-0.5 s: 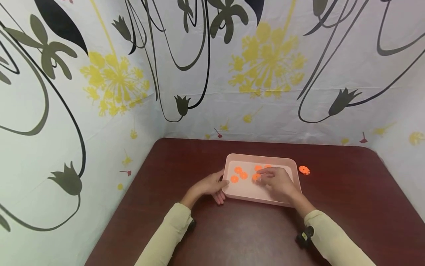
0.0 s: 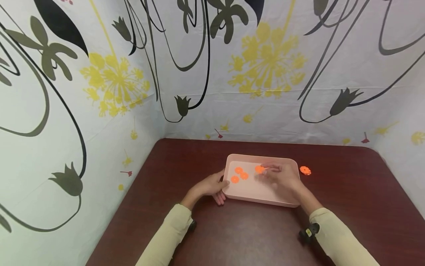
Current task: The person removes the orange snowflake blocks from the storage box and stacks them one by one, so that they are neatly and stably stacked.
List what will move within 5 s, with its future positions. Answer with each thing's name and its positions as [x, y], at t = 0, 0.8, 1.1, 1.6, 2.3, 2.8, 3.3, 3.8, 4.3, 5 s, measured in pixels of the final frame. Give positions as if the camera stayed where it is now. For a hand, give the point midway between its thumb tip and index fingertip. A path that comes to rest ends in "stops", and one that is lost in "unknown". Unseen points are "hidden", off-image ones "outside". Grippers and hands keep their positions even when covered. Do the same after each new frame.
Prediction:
orange snowflake block: [260, 169] [297, 158] [305, 162] [304, 168] stops
right hand: [266, 170] [303, 159] [312, 163] [311, 167] [311, 169] [312, 168] [313, 165] [287, 156] [274, 167] [272, 168]

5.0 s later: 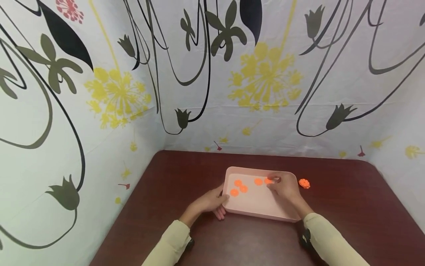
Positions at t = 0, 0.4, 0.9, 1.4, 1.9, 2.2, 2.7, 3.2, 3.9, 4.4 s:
orange snowflake block: [269, 181] [269, 182] [269, 182] [270, 181] [268, 182] [267, 180] [269, 176] [282, 173] [305, 179] [304, 182]
right hand: [271, 181] [273, 182] [274, 182] [273, 181] [272, 181] [272, 180] [276, 176] [289, 174] [311, 178] [312, 182]

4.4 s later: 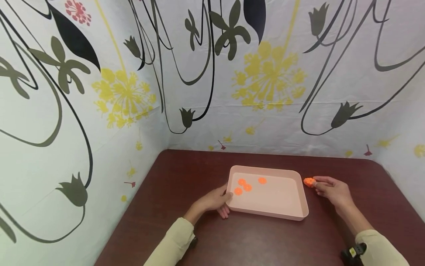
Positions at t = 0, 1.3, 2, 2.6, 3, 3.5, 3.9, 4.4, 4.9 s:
right hand: [317, 181] [317, 181] [317, 178] [287, 169] [271, 173] [269, 180] stops

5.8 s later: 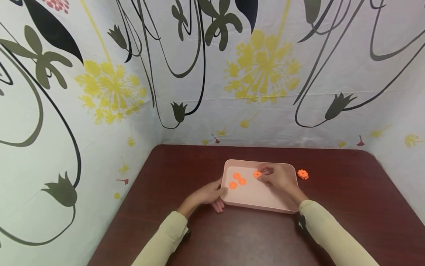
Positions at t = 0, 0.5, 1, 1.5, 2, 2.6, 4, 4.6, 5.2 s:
orange snowflake block: [258, 174] [260, 174] [260, 171] [274, 165] [295, 165] [304, 170] [302, 173] stops
right hand: [262, 175] [265, 174] [267, 170] [280, 165] [302, 165] [308, 168] [308, 172] [307, 164] [272, 166]

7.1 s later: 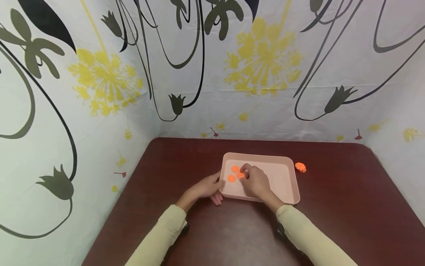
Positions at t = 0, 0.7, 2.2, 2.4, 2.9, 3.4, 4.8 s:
orange snowflake block: [241, 175] [242, 175] [275, 158] [286, 158] [302, 160] [302, 163] [299, 166]
right hand: [245, 176] [245, 175] [282, 159] [293, 159] [309, 160] stops

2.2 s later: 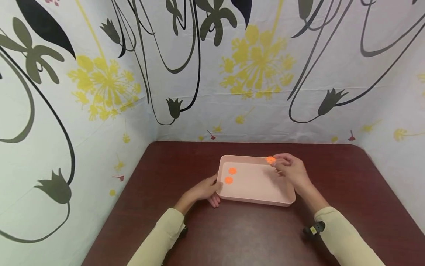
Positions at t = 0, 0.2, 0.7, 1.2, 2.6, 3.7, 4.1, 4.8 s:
orange snowflake block: [271, 160] [282, 159] [297, 161] [297, 164] [295, 167] stops
right hand: [277, 160] [288, 160] [304, 161] [304, 164] [302, 164] [249, 171] [239, 178] [234, 180]

